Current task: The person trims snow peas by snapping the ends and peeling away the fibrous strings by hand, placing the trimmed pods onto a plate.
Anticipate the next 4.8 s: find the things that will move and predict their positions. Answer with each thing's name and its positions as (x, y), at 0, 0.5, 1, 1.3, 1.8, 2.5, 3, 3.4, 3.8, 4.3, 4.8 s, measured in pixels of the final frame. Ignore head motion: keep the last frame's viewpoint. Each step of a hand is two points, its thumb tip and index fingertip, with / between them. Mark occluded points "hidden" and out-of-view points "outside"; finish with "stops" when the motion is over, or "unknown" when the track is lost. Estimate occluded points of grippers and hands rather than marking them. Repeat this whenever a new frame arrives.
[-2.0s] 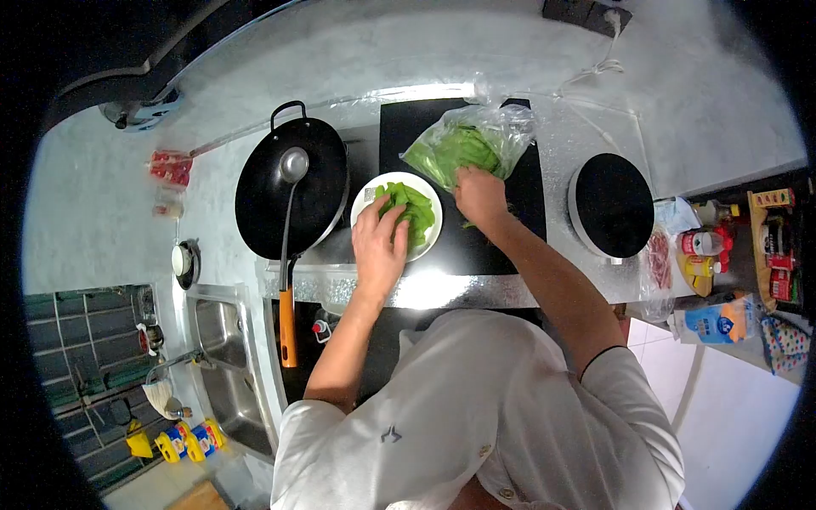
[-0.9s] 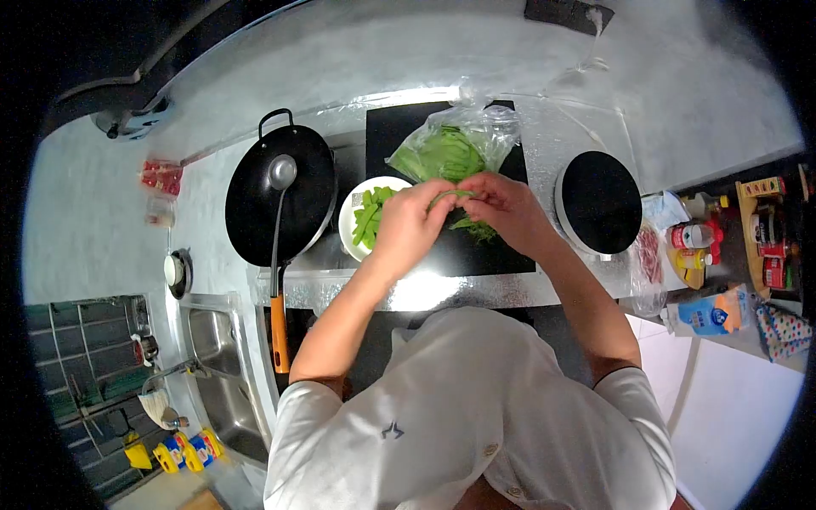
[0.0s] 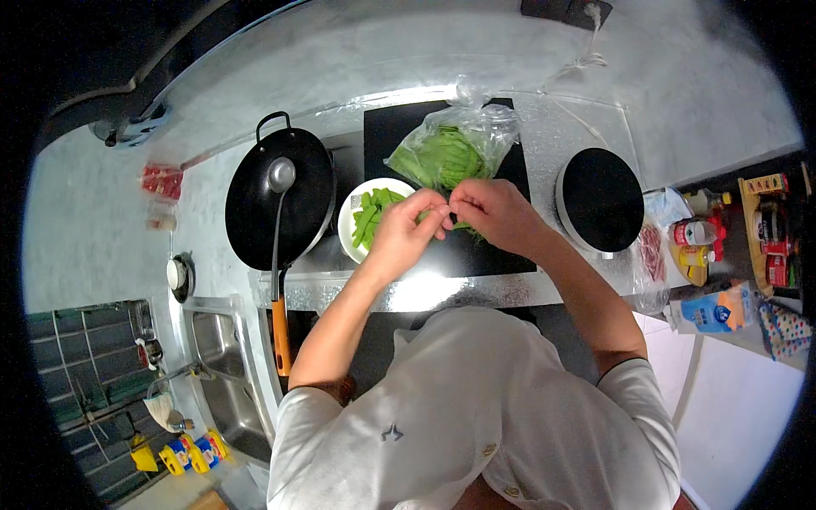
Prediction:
green snow pea pod: (431, 213) (426, 194) (378, 198) (379, 200) (403, 201) (405, 196) (394, 198) (382, 194) (381, 194) (393, 203) (400, 205)
left hand: (446, 209)/(447, 214) (425, 182)/(432, 187) (359, 168)/(374, 173) (359, 169)/(379, 173) (381, 180)/(387, 169) (420, 218)/(419, 224) (425, 217)/(427, 223) (400, 202)/(408, 206) (398, 205)/(403, 209) (413, 210)/(420, 217) (419, 226)/(414, 218)
right hand: (458, 209)/(462, 209) (452, 189)/(453, 194) (508, 231)/(508, 227) (488, 217)/(487, 212) (423, 230)/(429, 224) (431, 230)/(439, 227) (436, 226)/(441, 225) (444, 233)/(446, 227) (489, 215)/(486, 208) (430, 215)/(435, 213) (432, 217)/(434, 212)

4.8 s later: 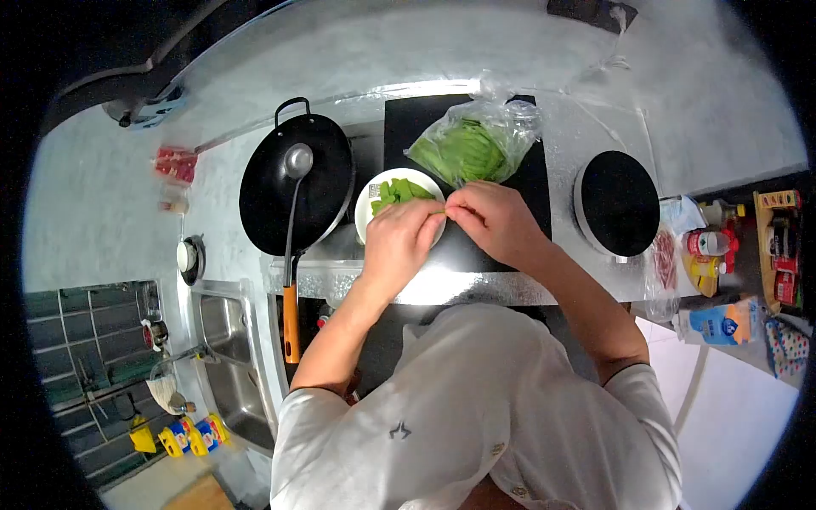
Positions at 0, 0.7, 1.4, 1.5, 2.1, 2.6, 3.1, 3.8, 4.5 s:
green snow pea pod: hidden hidden hidden hidden hidden (482, 159) (460, 202) (430, 198) (402, 194)
left hand: (441, 217)/(436, 209) (435, 203)/(437, 202) (392, 203)/(394, 200) (393, 208)/(393, 201) (408, 236)/(411, 216) (410, 234)/(410, 219) (458, 190)/(454, 189) (457, 210)/(456, 203) (390, 161)/(397, 163)
right hand: (454, 209)/(456, 204) (461, 203)/(463, 198) (515, 214)/(514, 209) (524, 213)/(520, 205) (492, 171)/(491, 165) (483, 163)/(490, 158) (478, 193)/(482, 179) (470, 200)/(475, 197) (531, 243)/(530, 237)

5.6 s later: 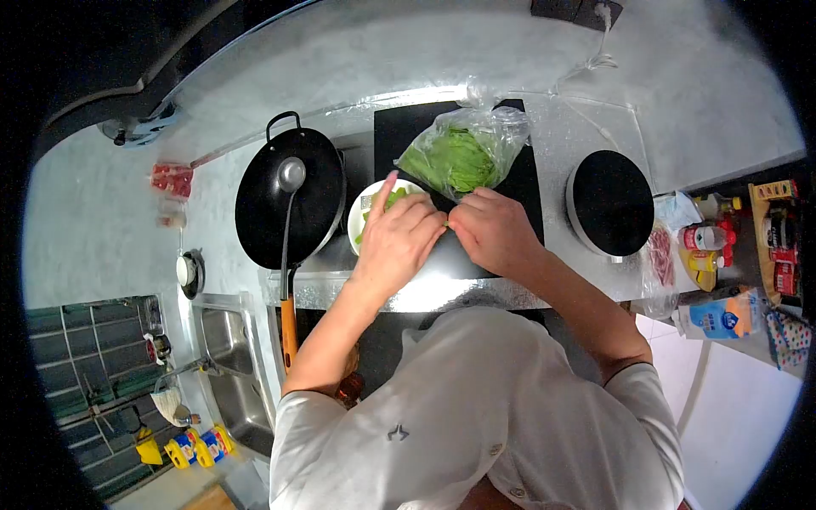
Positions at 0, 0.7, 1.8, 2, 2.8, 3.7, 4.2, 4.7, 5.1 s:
green snow pea pod: (400, 195) (397, 197) (380, 209) (380, 209) (380, 209) (380, 209) (380, 209) hidden hidden
green snow pea pod: hidden hidden hidden hidden (477, 171) (460, 212) (458, 212) (425, 182) (403, 194)
left hand: (438, 227)/(442, 217) (387, 188)/(391, 186) (381, 216)/(368, 202) (384, 232)/(371, 214) (380, 251)/(373, 238) (454, 214)/(451, 207) (456, 205)/(463, 212) (416, 171)/(429, 176) (388, 166)/(407, 168)
right hand: (458, 224)/(464, 223) (475, 220)/(477, 216) (501, 225)/(502, 219) (501, 219)/(502, 214) (476, 170)/(482, 170) (476, 212)/(479, 208) (468, 206)/(474, 207) (474, 231)/(479, 230) (514, 221)/(514, 216)

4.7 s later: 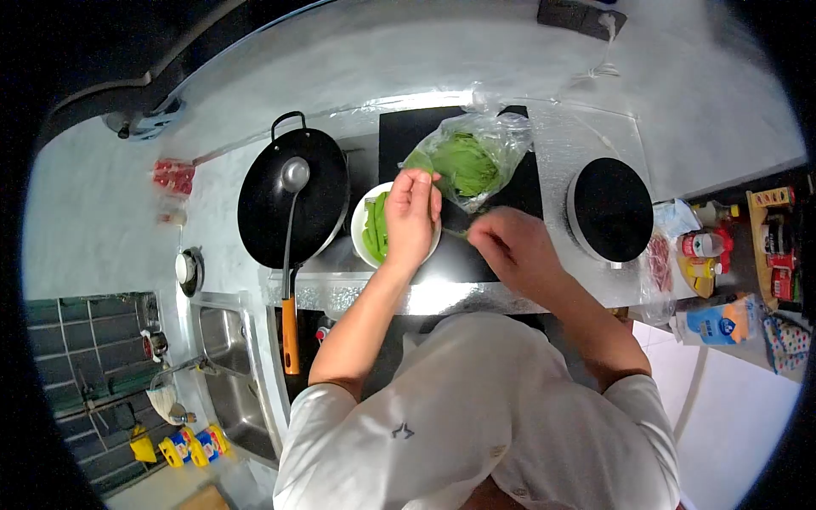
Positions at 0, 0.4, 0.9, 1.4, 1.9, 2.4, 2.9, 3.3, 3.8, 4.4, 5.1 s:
green snow pea pod: (431, 185) (410, 196) (421, 201) (432, 190) (435, 197) (398, 216) (398, 209) (398, 209) (398, 209) (398, 209) hidden
green snow pea pod: hidden hidden hidden hidden hidden hidden hidden hidden (479, 177) (468, 205) (445, 245)
green snow pea pod: hidden hidden hidden hidden hidden hidden hidden hidden (476, 175) (463, 196) (435, 204)
left hand: (424, 173)/(435, 179) (396, 168)/(414, 170) (401, 178)/(422, 174) (441, 218)/(443, 214) (431, 226)/(427, 228) (398, 242)/(390, 244) (403, 251)/(401, 242) (405, 261)/(403, 254) (402, 260)/(401, 253) (453, 199)/(458, 184) (439, 188)/(446, 198)
right hand: (480, 234)/(485, 233) (517, 226)/(517, 220) (448, 236)/(452, 234) (452, 227)/(460, 227) (467, 222)/(473, 223) (507, 225)/(517, 224) (487, 192)/(493, 190) (444, 180)/(452, 175) (477, 174)/(485, 174) (489, 212)/(483, 218) (467, 222)/(462, 220)

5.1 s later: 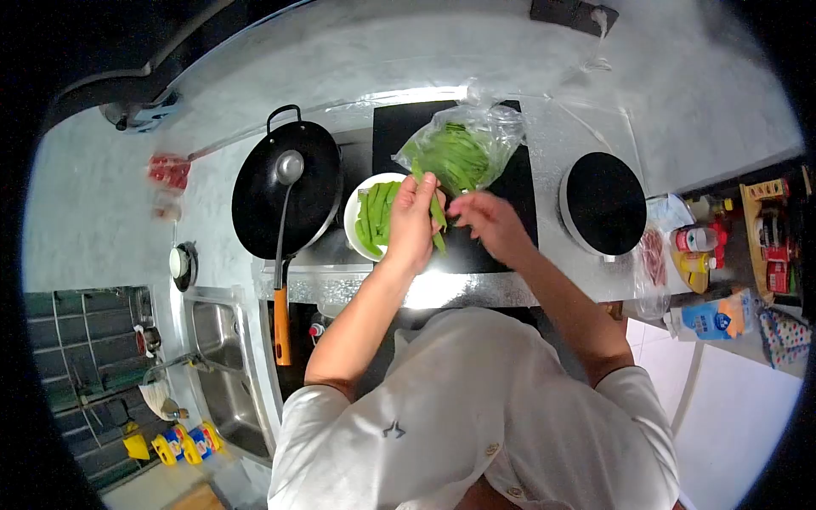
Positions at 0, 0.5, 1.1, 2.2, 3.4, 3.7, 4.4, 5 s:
green snow pea pod: (437, 232) (462, 212) (451, 210) (456, 214) (410, 194) (417, 196) (446, 217) (403, 191)
green snow pea pod: (427, 191) (409, 192) (411, 213) (445, 223) (372, 183) (377, 185) (438, 225) (370, 188)
left hand: (431, 176)/(438, 186) (398, 169)/(409, 173) (425, 201)/(428, 180) (446, 225)/(453, 213) (387, 172)/(395, 174) (391, 175)/(400, 177) (440, 227)/(448, 213) (386, 179)/(394, 182)
right hand: (459, 210)/(454, 209) (475, 233)/(471, 234) (471, 221)/(472, 216) (471, 216)/(476, 218) (489, 213)/(486, 206) (454, 211)/(458, 203) (462, 221)/(466, 220) (492, 220)/(494, 215)

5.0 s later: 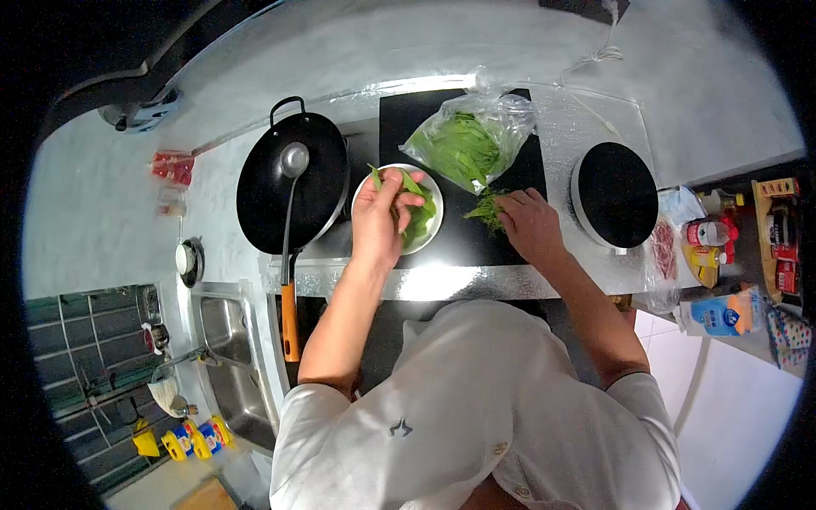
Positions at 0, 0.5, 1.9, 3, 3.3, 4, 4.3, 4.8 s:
green snow pea pod: (377, 181) (370, 204) (417, 224) (413, 202) (380, 190) (406, 188) (410, 189) (428, 170)
left hand: (395, 171)/(403, 174) (382, 203)/(379, 194) (427, 214)/(430, 218) (395, 169)/(409, 174) (360, 161)/(375, 161) (389, 166)/(398, 157) (393, 169)/(402, 160) (437, 184)/(440, 181)
right hand: (504, 212)/(506, 207) (518, 208)/(516, 194) (441, 222)/(448, 221) (450, 231)/(453, 226) (499, 246)/(500, 238) (480, 214)/(475, 204) (495, 206)/(494, 197) (451, 205)/(455, 204)

